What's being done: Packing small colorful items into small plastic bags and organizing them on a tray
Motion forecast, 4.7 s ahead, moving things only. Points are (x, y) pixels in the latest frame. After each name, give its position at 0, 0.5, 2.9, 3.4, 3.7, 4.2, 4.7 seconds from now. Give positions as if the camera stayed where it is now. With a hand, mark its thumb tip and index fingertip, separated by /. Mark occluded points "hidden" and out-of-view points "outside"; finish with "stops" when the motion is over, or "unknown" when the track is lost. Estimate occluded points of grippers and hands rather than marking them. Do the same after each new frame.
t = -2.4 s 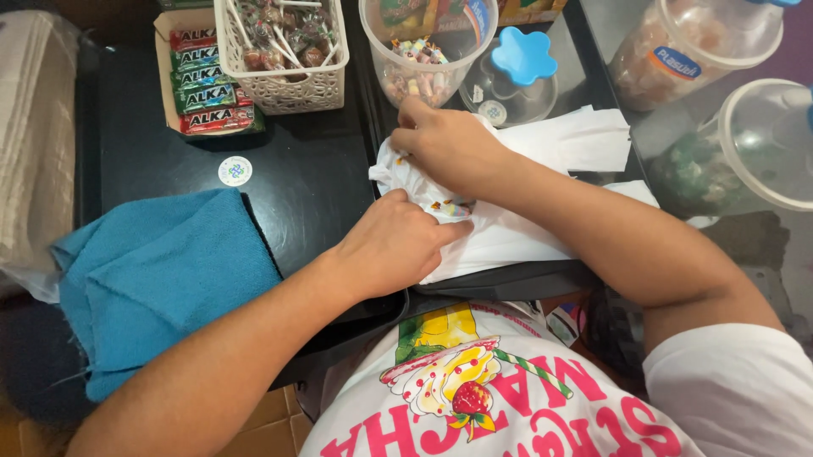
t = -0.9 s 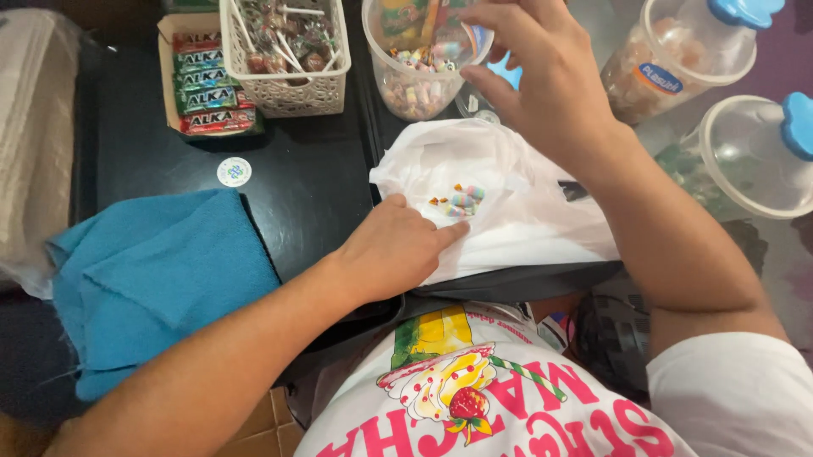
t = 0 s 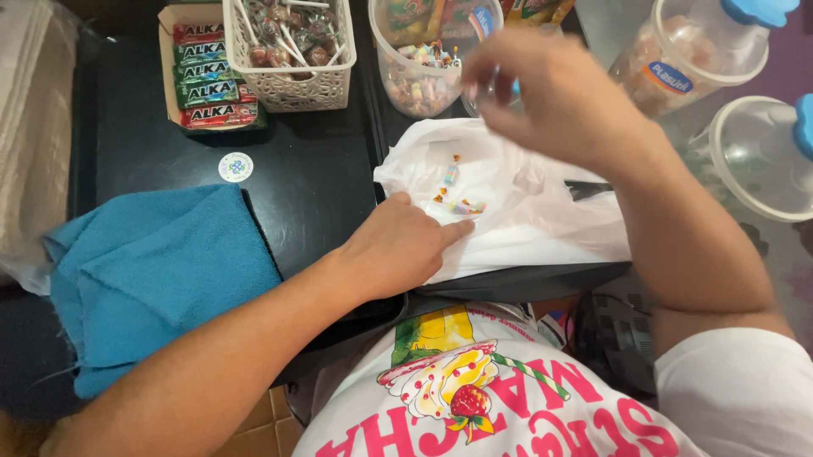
white plastic bag: (493, 188) (491, 190) (484, 185) (502, 173) (514, 167) (493, 172) (504, 164)
left hand: (436, 247)/(468, 223) (437, 248)/(471, 226) (435, 243)/(474, 228) (489, 200)/(490, 175) (499, 168)/(502, 154) (440, 114)/(452, 134) (345, 48)/(383, 41)
right hand: (483, 100)/(475, 81) (474, 185)/(453, 176) (485, 58)/(496, 58) (548, 194)/(548, 175) (546, 188)/(554, 172) (523, 191)/(553, 158) (582, 199)/(611, 181)

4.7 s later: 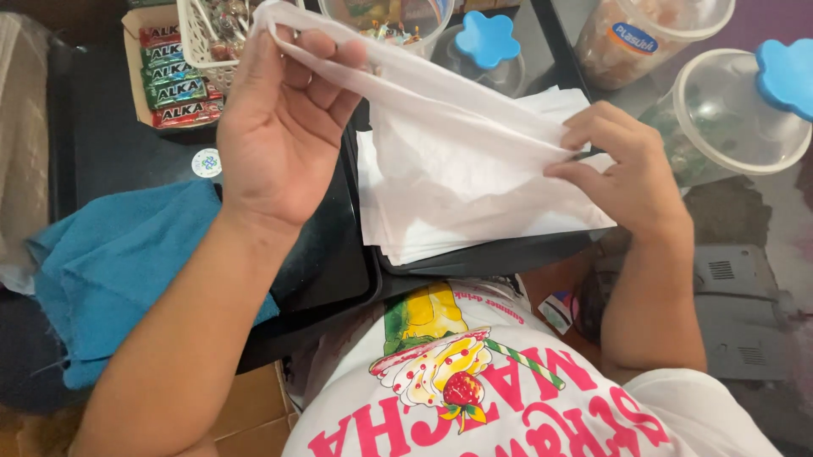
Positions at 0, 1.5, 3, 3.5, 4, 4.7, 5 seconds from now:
white plastic bag: (451, 146) (491, 191) (466, 164) (521, 172) (512, 154) (518, 151) (524, 152)
left hand: (268, 44)/(305, 34) (357, 130)/(306, 151) (394, 123)/(387, 122) (362, 109)/(354, 98) (398, 121)/(386, 75) (378, 112)/(382, 88) (372, 97)/(396, 91)
right hand: (542, 175)/(568, 155) (620, 156)/(628, 171) (577, 113)/(581, 110) (721, 24)/(674, 76) (680, 37)/(638, 83) (709, 32)/(658, 82) (716, 29)/(665, 78)

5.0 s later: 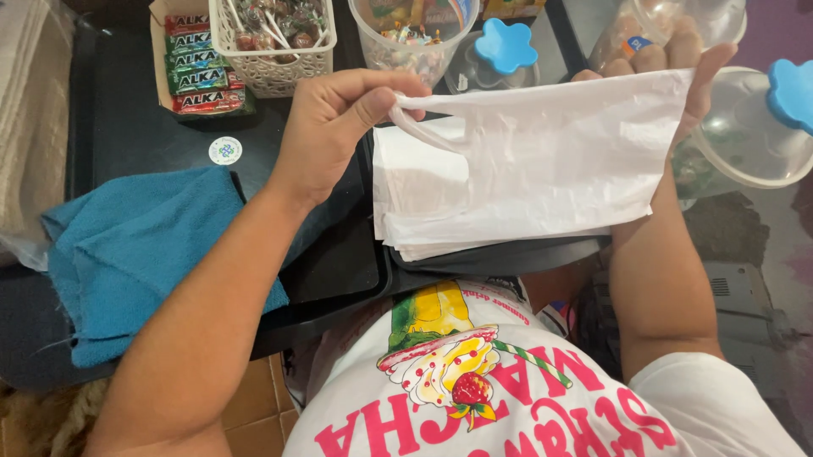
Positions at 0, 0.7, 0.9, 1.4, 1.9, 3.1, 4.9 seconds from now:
white plastic bag: (540, 155) (537, 152) (529, 142) (530, 148) (527, 145) (519, 168) (621, 71)
left hand: (397, 92)/(419, 88) (377, 79)/(380, 95) (361, 59)/(365, 80) (421, 126)/(418, 107) (412, 87)/(408, 82) (424, 166)/(410, 174) (463, 38)/(462, 82)
right hand: (730, 46)/(678, 91) (724, 56)/(671, 99) (702, 43)/(665, 88) (695, 31)/(659, 79) (678, 38)/(646, 88) (643, 40)/(627, 89) unknown

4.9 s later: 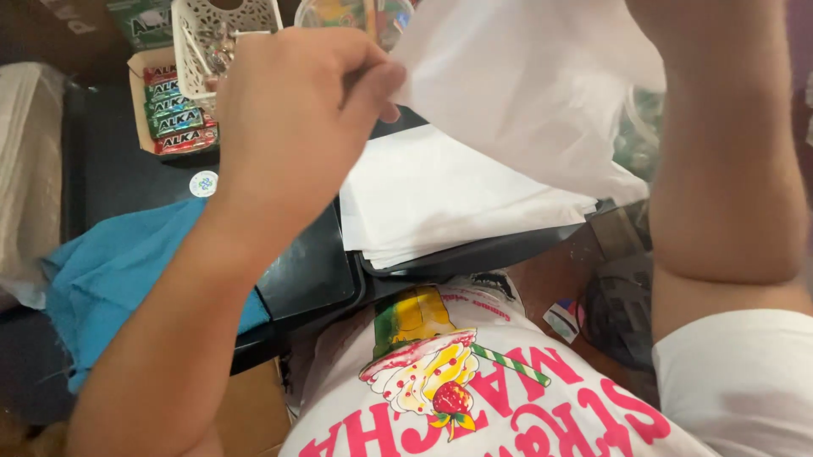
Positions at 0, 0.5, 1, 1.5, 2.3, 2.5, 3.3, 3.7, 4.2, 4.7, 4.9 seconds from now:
white plastic bag: (527, 83) (454, 136) (455, 180) (451, 170) (471, 169) (462, 175) (452, 180) (456, 174) (457, 174) (457, 185) (458, 180)
left hand: (383, 70)/(392, 107) (357, 203)/(349, 236) (401, 209)/(392, 154) (420, 243)/(405, 175) (395, 120)/(400, 124) (401, 133)/(411, 129) (315, 165)/(372, 133) (375, 206)/(383, 120) (358, 209)/(369, 143) (372, 147)/(376, 108) (427, 203)/(398, 110)

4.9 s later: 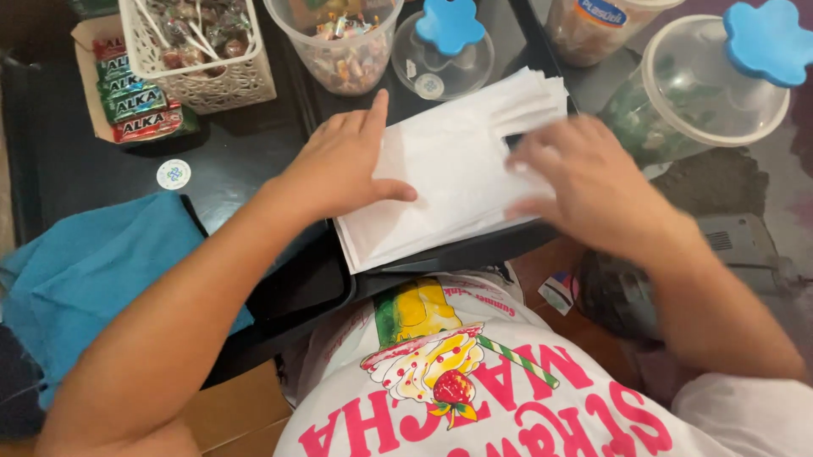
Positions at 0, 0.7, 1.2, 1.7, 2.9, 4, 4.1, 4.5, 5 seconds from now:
left hand: (417, 197)/(382, 92) (384, 180)/(417, 104) (326, 170)/(354, 112) (306, 173)/(357, 122) (418, 120)/(413, 119) (386, 152)/(395, 104) (411, 177)/(410, 115) (443, 232)/(421, 156) (411, 245)/(379, 161)
right hand: (506, 215)/(512, 166) (519, 134)/(474, 79) (528, 91)/(493, 73) (528, 147)/(482, 45) (545, 199)/(530, 169) (524, 147)/(494, 73) (480, 160)/(459, 99) (483, 232)/(453, 142) (470, 145)/(494, 81)

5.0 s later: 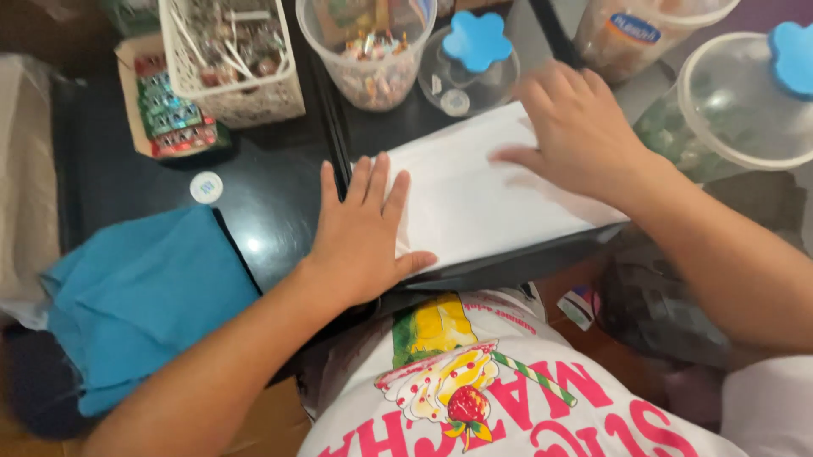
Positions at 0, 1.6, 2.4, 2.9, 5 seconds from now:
clear jar of colorful candies: (370, 48) hidden outside outside outside
clear lid with blue flower knob: (473, 60) hidden hidden outside outside
left hand: (434, 259)/(404, 174) (387, 118)/(313, 54) outside outside (506, 47)/(513, 10)

